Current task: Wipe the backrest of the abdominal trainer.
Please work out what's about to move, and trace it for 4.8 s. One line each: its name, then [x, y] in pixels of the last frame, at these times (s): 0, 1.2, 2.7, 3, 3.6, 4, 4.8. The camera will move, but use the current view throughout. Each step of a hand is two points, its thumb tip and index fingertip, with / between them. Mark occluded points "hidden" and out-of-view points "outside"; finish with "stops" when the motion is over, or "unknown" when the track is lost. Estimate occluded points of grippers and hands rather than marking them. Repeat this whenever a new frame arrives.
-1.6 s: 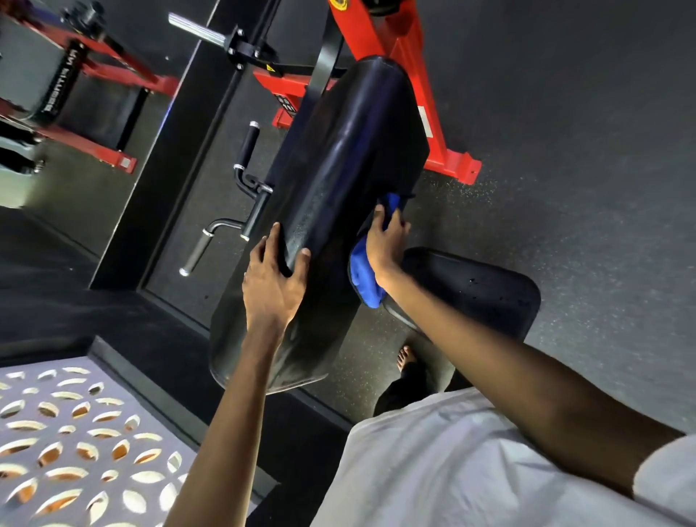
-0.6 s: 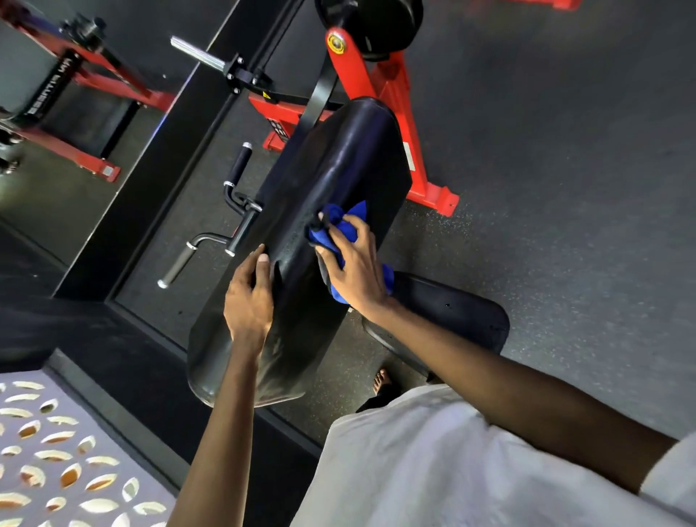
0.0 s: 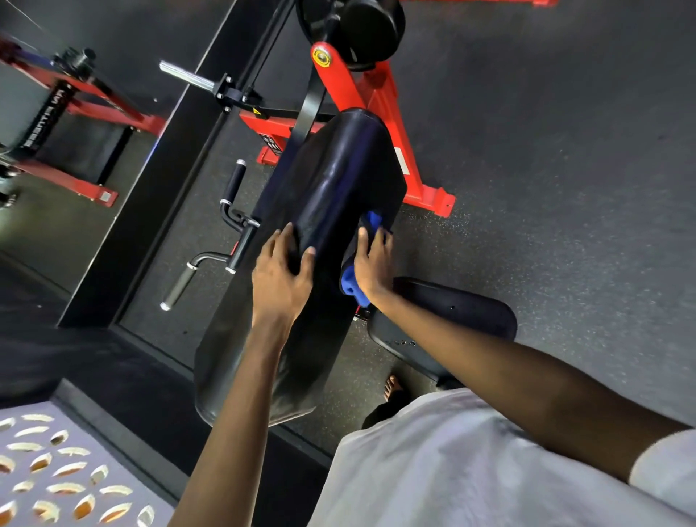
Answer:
blue and grey towel: [360, 261] [369, 194] [388, 228] [391, 226] [374, 137] [381, 132] [421, 169]
left hand: [310, 248]/[289, 227] [321, 203]/[306, 185] [342, 209]/[307, 180] [340, 203]/[306, 181] [312, 202]/[295, 198] [318, 202]/[296, 205] [363, 146]/[320, 156]
right hand: [360, 235]/[374, 233] [358, 190]/[366, 176] [388, 179]/[396, 179] [399, 182]/[406, 183] [348, 157]/[340, 134] [365, 144]/[354, 123] [402, 157]/[393, 150]

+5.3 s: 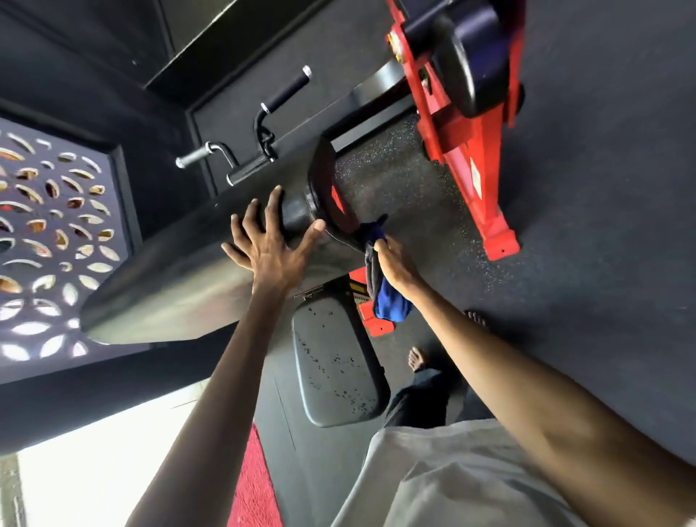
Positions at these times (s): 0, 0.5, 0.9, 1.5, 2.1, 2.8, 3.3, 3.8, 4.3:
blue and grey towel: [385, 277] [370, 258] [358, 206] [348, 173] [356, 221] [391, 274] [374, 325] [326, 316] [283, 307]
left hand: [323, 221]/[281, 190] [299, 216]/[280, 192] [309, 207]/[285, 189] [306, 182]/[291, 171] [287, 192]/[285, 176] [255, 264]/[228, 243] [223, 324]/[183, 295] [194, 315]/[154, 288] [167, 329]/[111, 320]
right hand: [377, 245]/[369, 251] [353, 229]/[350, 220] [332, 166]/[332, 161] [331, 137]/[332, 146] [340, 204]/[342, 210] [377, 243]/[375, 246] [369, 290]/[368, 293] unknown

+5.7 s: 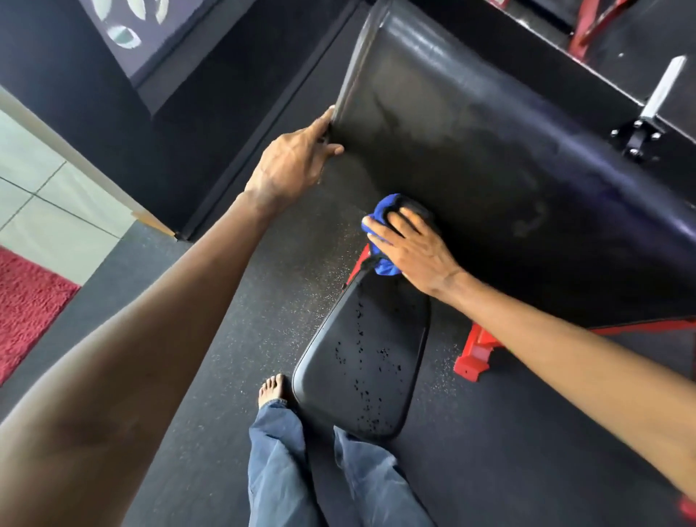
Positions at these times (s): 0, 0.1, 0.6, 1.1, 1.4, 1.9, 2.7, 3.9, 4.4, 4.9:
blue and grey towel: [389, 228] [406, 228] [348, 204] [336, 197] [373, 245] [392, 313] [399, 310] [411, 334] [396, 307] [382, 310]
left hand: [335, 147]/[333, 102] [337, 148]/[334, 107] [341, 311]/[328, 293] [350, 341]/[330, 309] [344, 344]/[321, 318] stops
right hand: [397, 244]/[376, 228] [410, 239]/[387, 221] [352, 216]/[343, 210] [342, 213]/[335, 202] [386, 261]/[363, 258] [379, 317]/[395, 289] [392, 313]/[401, 294] [402, 308]/[421, 298] [380, 296]/[383, 272] [352, 304]/[352, 284]

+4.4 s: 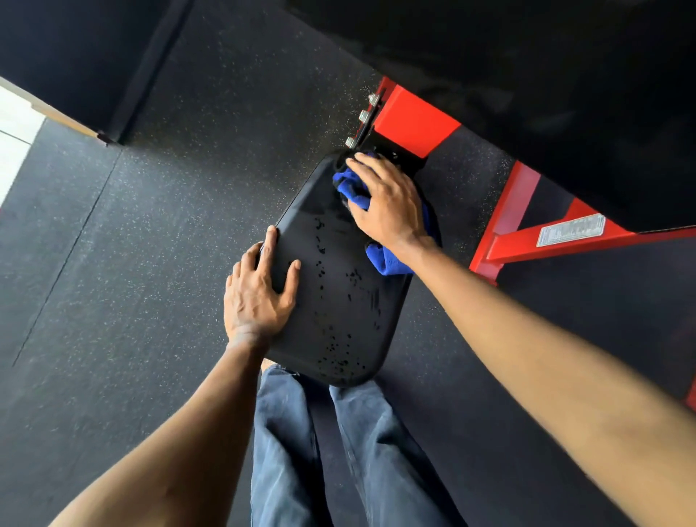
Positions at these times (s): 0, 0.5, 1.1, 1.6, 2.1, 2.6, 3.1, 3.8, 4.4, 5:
blue and grey towel: [375, 212] [354, 217] [320, 246] [314, 253] [336, 243] [396, 286] [401, 282] [391, 315] [402, 246] [336, 257]
left hand: [294, 265]/[267, 229] [294, 263]/[262, 233] [270, 303]/[236, 278] [260, 311]/[235, 280] [256, 307]/[238, 268] [301, 257]/[278, 220] [303, 256]/[282, 221] [305, 255]/[284, 220] [277, 291]/[252, 258] [248, 333]/[226, 307]
right hand: [351, 197]/[355, 161] [310, 209]/[309, 180] [288, 237]/[283, 217] [281, 241]/[277, 216] [313, 222]/[317, 193] [407, 235]/[418, 225] [428, 232]/[421, 247] [406, 277]/[418, 264] [369, 203]/[376, 177] [278, 261]/[272, 238]

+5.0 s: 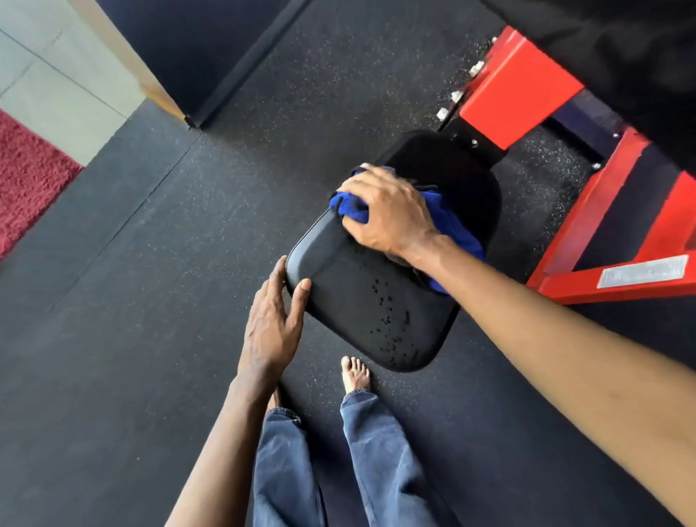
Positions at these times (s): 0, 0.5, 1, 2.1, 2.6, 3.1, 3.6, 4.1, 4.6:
blue and grey towel: [408, 223] [396, 254] [431, 303] [406, 340] [377, 338] [367, 321] [332, 303] [304, 283] [304, 269]
left hand: [305, 283]/[284, 258] [298, 283]/[282, 250] [330, 245]/[313, 211] [337, 252]/[327, 202] [339, 228]/[365, 194] [338, 221]/[366, 191] [340, 197]/[385, 184] [340, 198]/[387, 186] [366, 188]/[395, 186]
right hand: [349, 214]/[345, 195] [354, 255]/[356, 219] [428, 270]/[449, 254] [410, 326]/[438, 320] [386, 327]/[418, 323] [363, 327]/[410, 324] [331, 311]/[376, 326] [296, 294]/[346, 291] [282, 273]/[334, 264]

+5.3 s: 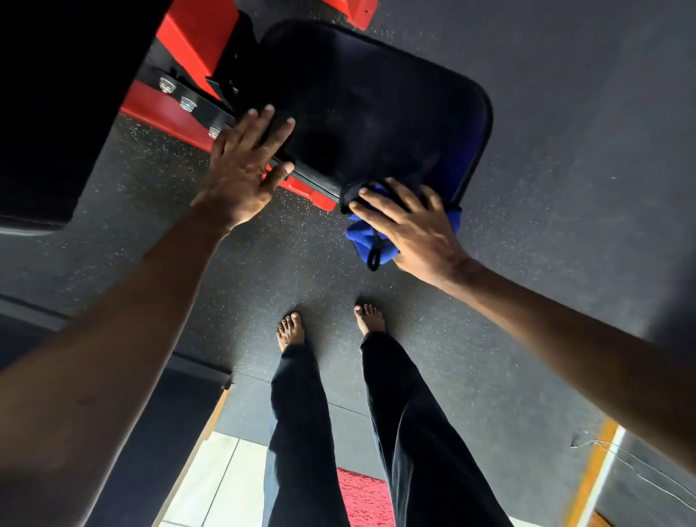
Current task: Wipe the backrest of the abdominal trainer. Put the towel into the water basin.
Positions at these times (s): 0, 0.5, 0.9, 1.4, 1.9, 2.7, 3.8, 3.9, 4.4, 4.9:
blue and grey towel: [386, 226] [398, 216] [379, 219] [427, 200] [401, 153] [369, 133] [430, 204] [458, 210] outside hidden
left hand: [290, 163]/[285, 123] [291, 143]/[246, 130] [292, 147]/[251, 130] [291, 145]/[232, 122] [292, 145]/[233, 114] [258, 140]/[237, 114] [266, 129]/[244, 129] [273, 118]/[256, 113] outside unknown
right hand: [398, 242]/[362, 202] [409, 237]/[388, 184] [348, 218]/[331, 195] [440, 191]/[428, 149] [392, 194]/[420, 129] [355, 130]/[380, 70] [438, 190]/[442, 159] [469, 190]/[477, 159] outside unknown

